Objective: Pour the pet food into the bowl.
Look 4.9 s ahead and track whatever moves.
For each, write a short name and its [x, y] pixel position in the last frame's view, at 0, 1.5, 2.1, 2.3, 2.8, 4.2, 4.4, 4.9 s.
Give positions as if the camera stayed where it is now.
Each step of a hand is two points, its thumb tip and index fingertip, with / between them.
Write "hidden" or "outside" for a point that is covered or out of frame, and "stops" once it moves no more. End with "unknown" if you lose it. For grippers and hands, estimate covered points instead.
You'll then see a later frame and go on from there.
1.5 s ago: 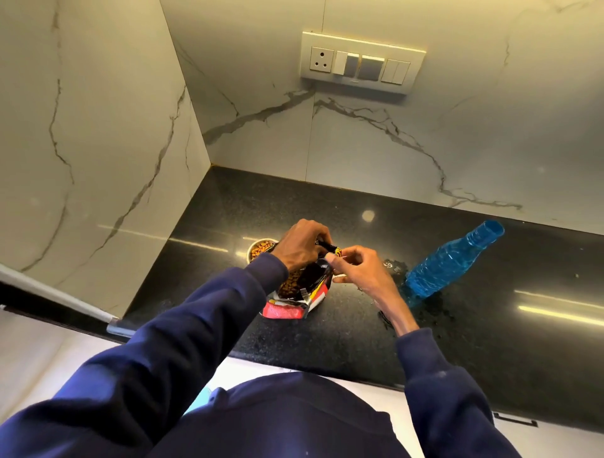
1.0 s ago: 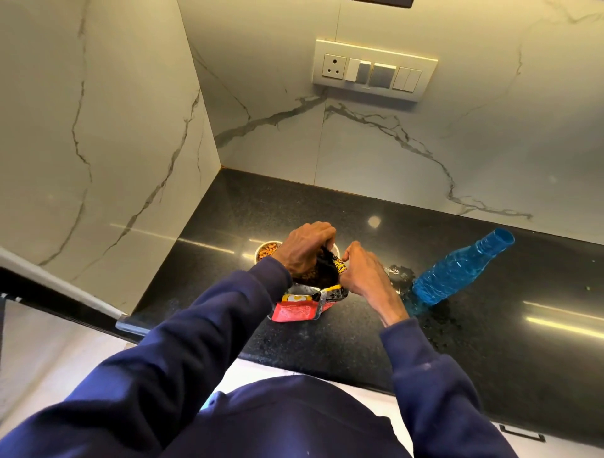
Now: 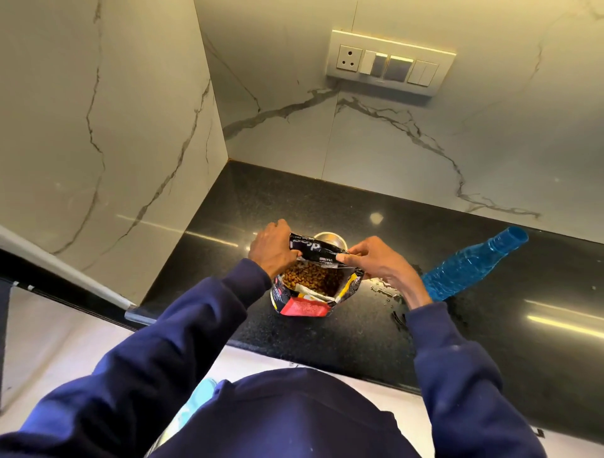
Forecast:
left hand: [300, 253]/[287, 235] [303, 266]/[308, 259] [307, 269]/[305, 267] [295, 266]/[293, 265] [288, 266]/[280, 270] [293, 263]/[295, 253] [317, 270]/[324, 253] [336, 271]/[335, 264]
right hand: [337, 258]/[341, 262] [351, 269]/[349, 257] [360, 267]/[348, 262] [352, 272]/[348, 259] [350, 271]/[348, 264] [345, 269]/[342, 255] [346, 273]/[344, 261] [394, 287]/[390, 275]

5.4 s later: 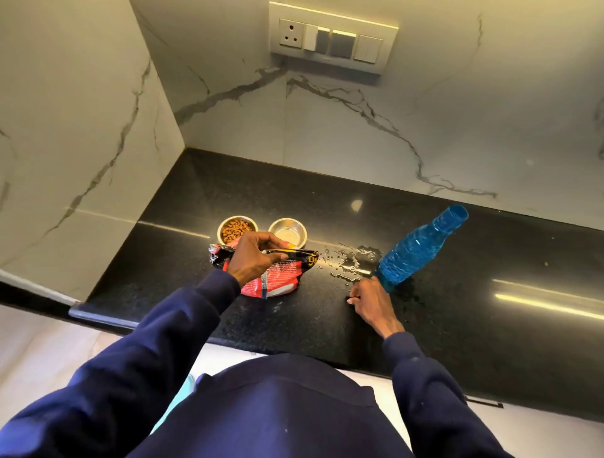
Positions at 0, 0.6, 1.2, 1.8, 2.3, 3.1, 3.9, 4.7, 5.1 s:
red and black pet food bag: [270, 272] [268, 271] [261, 271] [259, 271] [263, 269] [264, 269] [248, 272] stops
small black clip: [353, 296] [304, 239] [292, 248] [290, 249] [288, 249] [290, 248] hidden hidden [282, 245]
small black clip: hidden hidden hidden hidden hidden [365, 293] [244, 246] [226, 250] [217, 255]
left hand: [284, 258]/[284, 249] [282, 256]/[282, 247] [285, 258]/[286, 247] [286, 257]/[286, 253] [255, 262]/[257, 246] [228, 261]/[233, 246] [223, 260]/[226, 252] [232, 263]/[229, 255] [234, 259]/[230, 255]
right hand: [349, 301]/[352, 298] [305, 241]/[309, 236] [291, 251]/[289, 242] [291, 255]/[291, 245] [336, 255]/[330, 249] [368, 302]/[365, 295] [248, 247]/[237, 238] [226, 253]/[222, 238] [227, 253]/[219, 243]

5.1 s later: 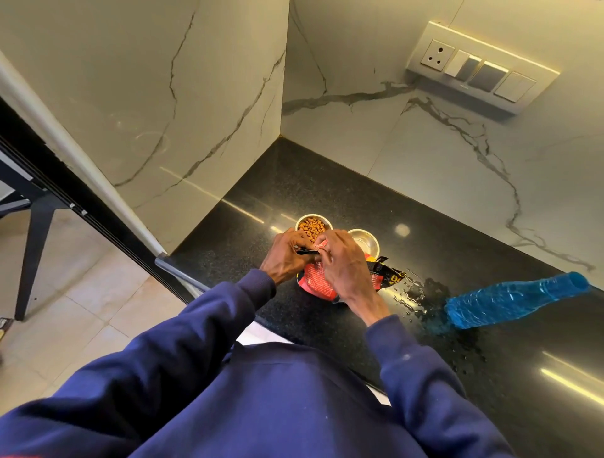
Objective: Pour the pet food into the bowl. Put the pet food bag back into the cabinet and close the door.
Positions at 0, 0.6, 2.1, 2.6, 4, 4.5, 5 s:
red and black pet food bag: [330, 278] [344, 273] [350, 286] [399, 228] hidden outside outside
small black clip: [380, 261] [386, 262] [400, 253] [538, 167] hidden hidden hidden
small black clip: [311, 251] hidden [321, 235] [393, 122] hidden hidden hidden
left hand: [320, 258]/[317, 253] [306, 257]/[308, 247] [320, 299]/[305, 267] [345, 222]/[338, 178] outside outside outside
right hand: [321, 252]/[317, 241] [386, 285]/[393, 272] [354, 320]/[358, 286] [380, 275]/[405, 235] unknown

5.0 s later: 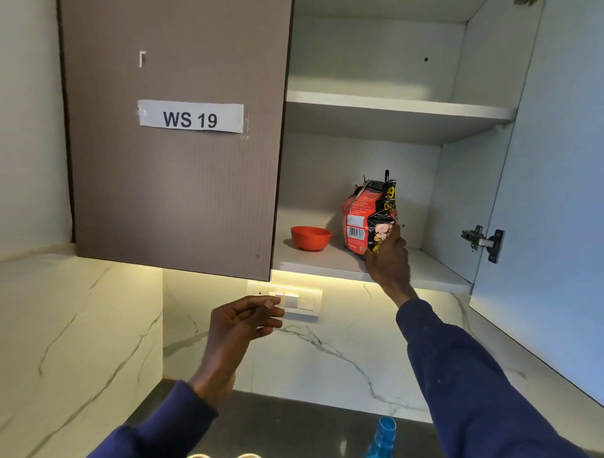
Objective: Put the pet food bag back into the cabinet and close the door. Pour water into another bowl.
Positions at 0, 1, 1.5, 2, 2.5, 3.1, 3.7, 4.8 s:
red and black pet food bag: [369, 217] [418, 236] [418, 236] hidden hidden hidden hidden hidden
brown cabinet door with paper sheet: [552, 203] [552, 203] outside [463, 150] [391, 151] [351, 228] [337, 258] [337, 258]
small black clip: [387, 177] [439, 180] [439, 180] hidden hidden hidden hidden hidden
left hand: [270, 304]/[277, 298] outside/[475, 418] outside [213, 379]/[221, 359] [225, 274]/[223, 245] [222, 279]/[225, 254] [230, 330]/[232, 307] outside
right hand: [357, 248]/[391, 227] outside unknown

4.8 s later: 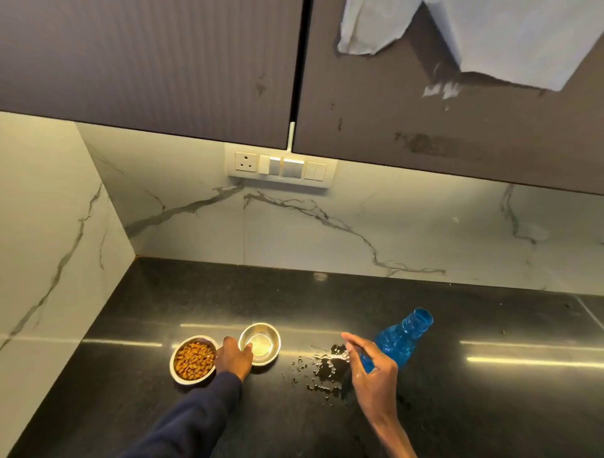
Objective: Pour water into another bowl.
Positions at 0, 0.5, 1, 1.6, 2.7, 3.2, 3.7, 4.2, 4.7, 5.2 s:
steel water bowl: [260, 344] [267, 351] hidden hidden hidden [256, 330] [253, 333] [243, 337] [244, 334] [243, 332]
blue plastic water bottle: [396, 343] [396, 343] hidden hidden hidden [336, 341] [366, 333] [370, 334] [374, 331] [374, 329]
left hand: [250, 345]/[237, 348] [252, 362]/[246, 361] unknown
right hand: [346, 351]/[347, 335] [392, 343]/[415, 352] unknown

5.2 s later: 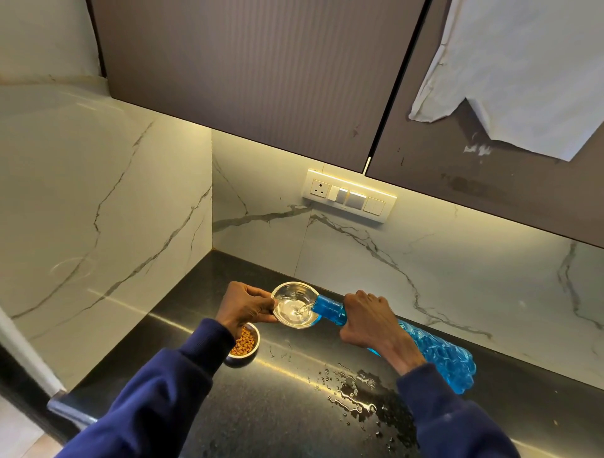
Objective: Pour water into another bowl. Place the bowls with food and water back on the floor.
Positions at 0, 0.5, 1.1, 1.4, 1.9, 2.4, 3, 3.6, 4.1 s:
steel water bowl: [295, 305] [297, 305] [300, 308] [302, 313] [298, 334] [294, 349] [292, 353] stops
blue plastic water bottle: [402, 343] [402, 342] [401, 342] [377, 340] [368, 348] [380, 359] stops
left hand: [276, 305]/[277, 302] [277, 305]/[277, 303] [279, 308]/[280, 305] [280, 313]/[281, 310] [277, 341]/[280, 338] [279, 362]/[276, 358] [280, 361]/[275, 361] [226, 346]/[221, 345] [221, 352]/[222, 345]
right hand: [337, 323]/[341, 306] [338, 320]/[341, 304] [340, 321]/[343, 306] [335, 319]/[341, 307] [361, 323]/[368, 322] [379, 336]/[384, 333] [372, 338]/[386, 332] [329, 370]/[339, 371] [306, 366]/[310, 366]

